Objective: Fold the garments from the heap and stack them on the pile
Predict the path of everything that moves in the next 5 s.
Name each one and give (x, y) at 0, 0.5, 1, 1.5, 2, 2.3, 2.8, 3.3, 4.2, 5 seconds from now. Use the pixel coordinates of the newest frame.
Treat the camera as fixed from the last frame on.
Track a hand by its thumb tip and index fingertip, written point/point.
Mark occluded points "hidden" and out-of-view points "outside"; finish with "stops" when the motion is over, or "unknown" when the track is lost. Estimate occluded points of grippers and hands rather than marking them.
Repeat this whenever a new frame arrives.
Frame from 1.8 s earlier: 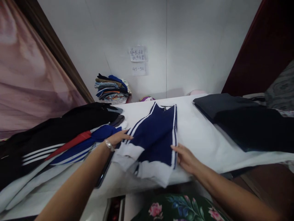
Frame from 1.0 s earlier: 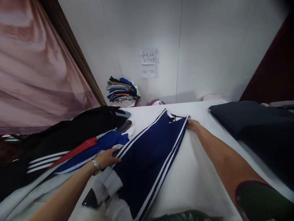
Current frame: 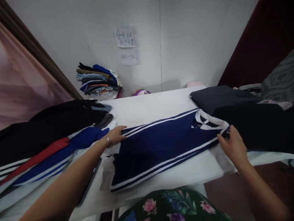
navy sweatshirt with white stripes: (162, 144) (173, 141) (169, 142) (170, 142) (169, 142) (171, 142) (160, 143) (160, 141) (158, 144) (161, 147)
left hand: (126, 137)/(127, 128) (135, 146)/(134, 138) (112, 159)/(104, 155) (113, 161)/(106, 156) (106, 158)/(106, 152) (130, 153)/(125, 144) (129, 152)/(124, 144) (129, 153)/(123, 144) (129, 152)/(124, 144) (116, 150)/(108, 145)
right hand: (217, 134)/(225, 125) (172, 128)/(173, 121) (175, 127)/(175, 122) (162, 153)/(157, 145) (162, 154)/(157, 146) (162, 153)/(156, 146) (173, 134)/(173, 127) (182, 115)/(188, 112) (170, 140)/(171, 129) (225, 139)/(228, 139)

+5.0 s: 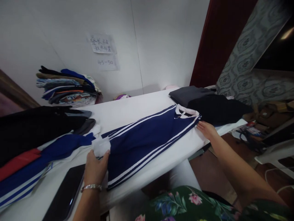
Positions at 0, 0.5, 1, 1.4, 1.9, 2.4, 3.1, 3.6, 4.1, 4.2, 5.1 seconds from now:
left hand: (106, 149)/(95, 148) (104, 145)/(96, 142) (97, 149)/(82, 145) (133, 162)/(131, 155) (120, 169)/(122, 164) (106, 176)/(117, 163) (104, 184)/(112, 166) (113, 141)/(112, 137) (112, 136)/(111, 134) stops
right hand: (198, 122)/(200, 121) (192, 119)/(193, 117) (197, 125)/(201, 117) (170, 146)/(165, 141) (183, 139)/(179, 137) (189, 132)/(182, 130) (192, 134)/(184, 130) (167, 125)/(162, 123) (155, 117)/(153, 115) (155, 117)/(155, 116) (161, 116)/(162, 117)

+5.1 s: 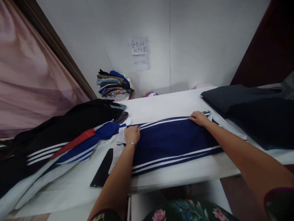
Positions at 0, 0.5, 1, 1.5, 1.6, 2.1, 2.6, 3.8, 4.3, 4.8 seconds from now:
left hand: (139, 128)/(139, 127) (138, 130)/(138, 126) (138, 127)/(136, 122) (149, 136)/(150, 134) (155, 148)/(154, 145) (149, 164)/(152, 159) (137, 166)/(147, 156) (125, 174)/(135, 157) unknown
right hand: (189, 118)/(190, 119) (187, 118)/(188, 112) (186, 124)/(184, 123) (207, 154)/(201, 145) (209, 155)/(204, 148) (217, 146)/(208, 143) (231, 142)/(219, 135) (212, 126)/(209, 123) (209, 125)/(205, 122) (193, 130)/(191, 121)

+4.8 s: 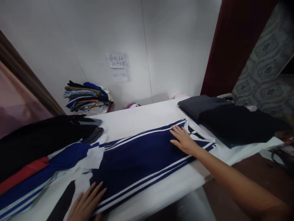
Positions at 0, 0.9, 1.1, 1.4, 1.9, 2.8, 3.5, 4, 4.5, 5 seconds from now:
navy sweatshirt with white stripes: (149, 157) (151, 158) (152, 157) (154, 155) (152, 154) (150, 157) (149, 157) (155, 157) (157, 155) (157, 153)
left hand: (98, 212)/(106, 189) (93, 181)/(89, 172) (90, 170)/(84, 164) (95, 156)/(90, 160) (98, 155)/(88, 149) (108, 145)/(107, 144) (118, 154)/(116, 147) (119, 153)/(117, 146) (86, 169)/(83, 171) (91, 164)/(90, 171)
right hand: (172, 141)/(170, 131) (151, 167)/(148, 157) (146, 169)/(142, 157) (146, 174)/(142, 162) (142, 165)/(138, 154) (139, 165)/(137, 153) (175, 125)/(177, 122) (177, 127)/(179, 123) (158, 162)/(153, 152) (159, 162)/(154, 152)

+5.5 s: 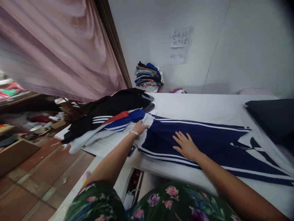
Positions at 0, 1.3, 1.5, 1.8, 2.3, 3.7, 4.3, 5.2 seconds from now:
navy sweatshirt with white stripes: (194, 142) (235, 152) (231, 151) (244, 144) (233, 149) (227, 149) (224, 149) (224, 145)
left hand: (149, 126)/(146, 123) (239, 123)/(232, 120) (222, 142)/(219, 129) (243, 143)/(235, 126) (241, 149)/(231, 135) (216, 126)/(209, 121) (215, 127)/(210, 121) (202, 125)/(197, 121)

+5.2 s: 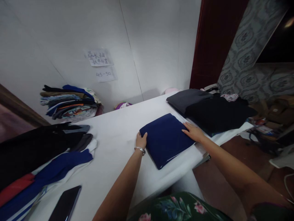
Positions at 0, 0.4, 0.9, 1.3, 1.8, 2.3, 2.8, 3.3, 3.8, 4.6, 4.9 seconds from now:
navy sweatshirt with white stripes: (166, 139) (167, 138) (151, 148) (151, 148) (153, 147) (152, 147) (151, 148) (151, 147) (149, 148) (153, 148) (154, 149)
left hand: (146, 132)/(143, 131) (153, 135)/(150, 134) (131, 144)/(129, 144) (132, 144)/(128, 143) (133, 145)/(128, 142) (133, 144)/(128, 142) (132, 144)/(128, 141) (132, 143)/(128, 141) (132, 143)/(128, 141) (135, 138)/(128, 132) (139, 139)/(133, 135)
right hand: (182, 130)/(183, 123) (181, 129)/(183, 123) (167, 144)/(168, 134) (147, 131)/(149, 121) (154, 128)/(157, 123) (164, 131)/(167, 124) (175, 135)/(178, 129) (175, 129)/(171, 133) (173, 133)/(174, 127) (170, 142)/(169, 132) (169, 148)/(169, 137)

